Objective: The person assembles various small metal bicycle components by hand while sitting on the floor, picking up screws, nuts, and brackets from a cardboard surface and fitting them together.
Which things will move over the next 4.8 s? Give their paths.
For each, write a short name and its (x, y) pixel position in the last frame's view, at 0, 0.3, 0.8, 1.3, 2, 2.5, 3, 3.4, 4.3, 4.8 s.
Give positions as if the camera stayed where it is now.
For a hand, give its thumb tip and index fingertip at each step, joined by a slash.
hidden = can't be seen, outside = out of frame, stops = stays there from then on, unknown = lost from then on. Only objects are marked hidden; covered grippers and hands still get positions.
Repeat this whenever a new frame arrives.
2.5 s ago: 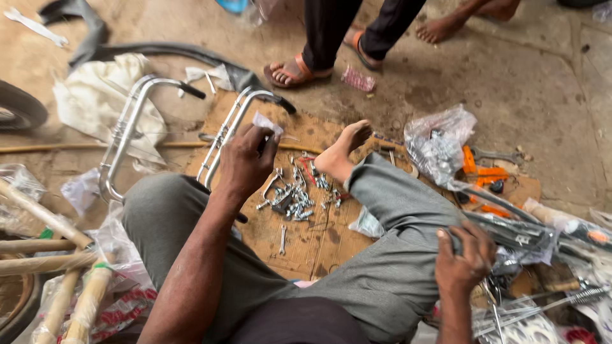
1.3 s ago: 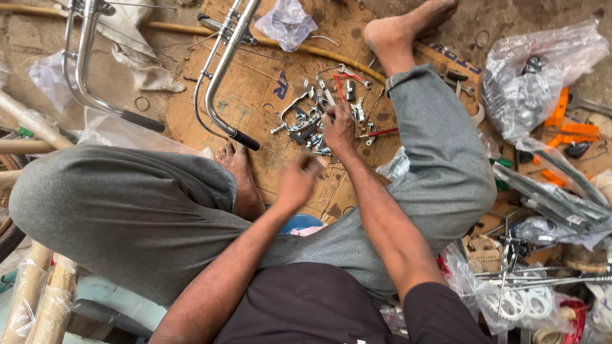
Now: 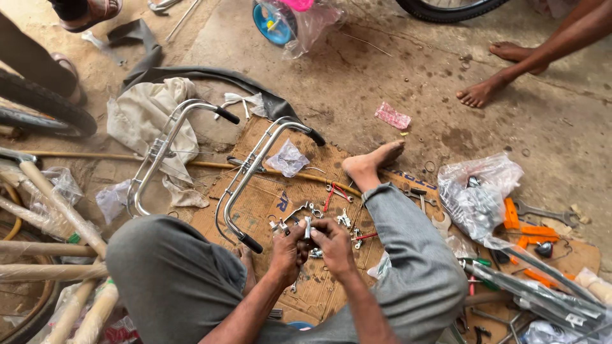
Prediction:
U-shaped metal brake stirrup: hidden hidden hidden hidden hidden hidden hidden (255, 227) (257, 206) (252, 214)
black brake pad with bolt: (308, 228) (311, 244) (311, 236) (313, 235) (313, 234) (313, 232) (316, 238) (333, 223) (287, 220) (293, 221)
left hand: (303, 225)/(303, 235) (312, 236)/(312, 239) (317, 239)/(309, 235) (316, 239)/(312, 235) (319, 238)/(312, 234) (317, 238)/(311, 235) (321, 246)/(314, 244) (261, 245)/(265, 238) (296, 239)/(264, 199) (301, 242)/(288, 214)
right hand: (315, 234)/(311, 229) (317, 238)/(311, 238) (318, 236)/(312, 230) (322, 231)/(313, 229) (322, 234)/(318, 230) (323, 230)/(314, 234) (326, 235)/(314, 231) (341, 227)/(335, 223) (301, 229)/(298, 217) (305, 226)/(299, 214)

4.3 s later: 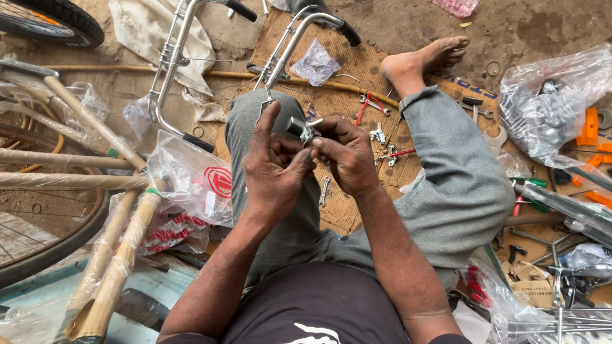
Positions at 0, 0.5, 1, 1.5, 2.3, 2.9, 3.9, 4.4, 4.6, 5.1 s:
U-shaped metal brake stirrup: (265, 110) (260, 120) (263, 121) (250, 115) (229, 126) (227, 122) (211, 140) (222, 142) (222, 139) (225, 138)
black brake pad with bolt: (301, 129) (307, 130) (308, 136) (296, 127) (278, 138) (270, 127) (264, 129) (277, 137) stops
left hand: (311, 150)/(273, 102) (316, 154)/(301, 122) (316, 154)/(300, 125) (304, 142)/(291, 122) (280, 156)/(272, 144) (276, 146)/(273, 138) (282, 153)/(272, 142) (287, 158)/(278, 144) (290, 159)/(281, 145) (291, 161)/(282, 142)
right hand: (317, 140)/(314, 126) (322, 137)/(315, 123) (321, 133)/(313, 123) (324, 138)/(320, 128) (290, 146)/(294, 144) (289, 142)/(290, 135) (355, 153)/(349, 146) (330, 150)/(324, 144) (319, 146)/(315, 135) (299, 142)/(303, 131)

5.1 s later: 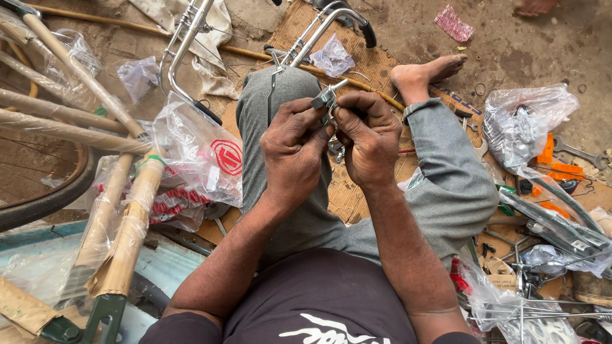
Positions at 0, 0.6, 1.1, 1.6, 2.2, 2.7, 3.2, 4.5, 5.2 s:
right hand: (339, 111)/(344, 100) (355, 137)/(349, 128) (345, 109)/(343, 94) (335, 115)/(342, 105) (329, 109)/(333, 102) (331, 112)/(336, 106) (334, 109)/(335, 104) (344, 123)/(334, 110) (331, 109)/(333, 113)

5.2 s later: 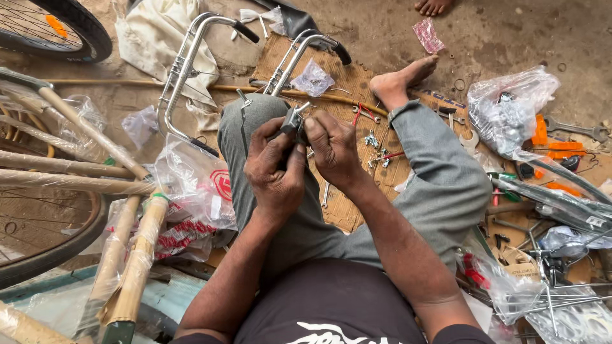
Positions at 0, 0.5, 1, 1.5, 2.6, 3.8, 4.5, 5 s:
U-shaped metal brake stirrup: (243, 119) (243, 120) (240, 120) (237, 132) (291, 138) (346, 214) (350, 223) (348, 221)
black brake pad with bolt: (292, 121) (293, 123) (291, 120) (277, 118) (287, 116) (348, 194) (358, 197) (353, 198)
small steel spanner: (326, 194) (326, 194) (326, 194) (326, 194) (326, 194) (380, 180) (379, 202) (365, 212)
left hand: (299, 146)/(295, 130) (297, 144)/(295, 130) (297, 141)/(293, 131) (250, 125)/(279, 106) (245, 97)/(308, 109) (335, 170)/(361, 196) (345, 174)/(367, 201) (341, 176)/(361, 201)
right hand: (307, 123)/(310, 126) (310, 125)/(311, 124) (307, 119)/(309, 119) (293, 133)/(297, 118) (333, 137)/(331, 131) (389, 187)/(383, 184) (380, 212)/(377, 206) (360, 242)/(363, 234)

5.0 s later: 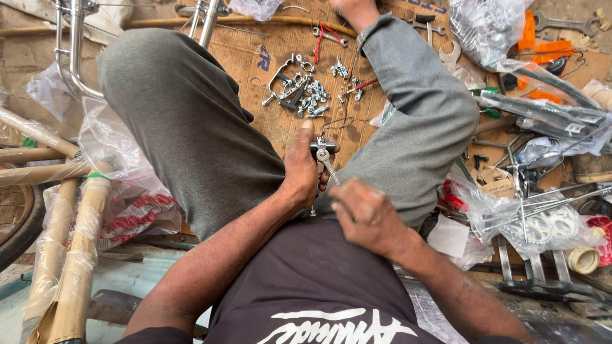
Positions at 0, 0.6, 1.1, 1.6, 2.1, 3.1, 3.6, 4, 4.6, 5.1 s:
U-shaped metal brake stirrup: (319, 174) (317, 169) (319, 175) (311, 168) (307, 178) (310, 172) (311, 177) (315, 180) (313, 177) (321, 169)
black brake pad with bolt: (322, 147) (324, 155) (325, 161) (316, 151) (315, 156) (314, 156) (317, 161) (320, 164) (318, 165) (325, 159)
small steel spanner: (330, 169) (303, 129) (358, 148) (332, 148) (342, 154) (329, 158) (340, 160) (339, 158) (348, 161) hidden
left hand: (304, 124)/(332, 149) (312, 140)/(327, 159) (312, 136)/(337, 168) (313, 132)/(323, 154) (304, 125)/(331, 169) (307, 135)/(326, 166) (314, 138)/(329, 175) (315, 139)/(329, 172) (312, 143)/(327, 178) (318, 141)/(328, 172)
right hand: (333, 199)/(335, 190) (287, 133)/(308, 123) (349, 150)/(357, 142) (324, 157)/(334, 160) (349, 150)/(350, 146) (329, 160)/(335, 162) (335, 155)/(338, 149) (331, 158)/(340, 161) (337, 162)/(341, 153) (330, 164)/(341, 153)

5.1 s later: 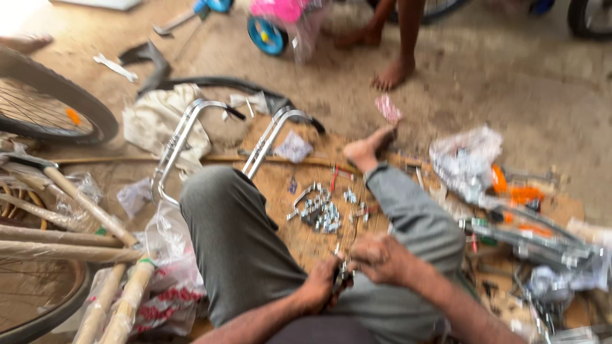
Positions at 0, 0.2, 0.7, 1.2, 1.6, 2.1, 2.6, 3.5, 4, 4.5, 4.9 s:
U-shaped metal brake stirrup: (339, 280) (339, 281) (334, 277) (335, 283) (334, 287) (313, 265) (223, 230) (229, 238) stops
black brake pad with bolt: (343, 270) (344, 272) (338, 264) (341, 269) (338, 274) (325, 246) (211, 209) (221, 198) stops
black brake pad with bolt: hidden hidden hidden hidden hidden hidden hidden (328, 175) (339, 231) (330, 234) (333, 237)
left hand: (339, 250)/(346, 279) (338, 251)/(348, 281) (328, 260)/(335, 283) (333, 250)/(343, 282) (331, 250)/(342, 282) (310, 249)/(308, 260) (199, 215)/(203, 228) unknown
right hand: (349, 269)/(358, 261) (350, 271)/(361, 265) (357, 266)/(366, 259) (346, 270)/(358, 274) (355, 269)/(361, 267) (333, 206)/(329, 204) (299, 202)/(303, 187) (337, 172)/(335, 170) (356, 231)/(350, 233) (344, 241)/(338, 233) (344, 233)/(337, 232)

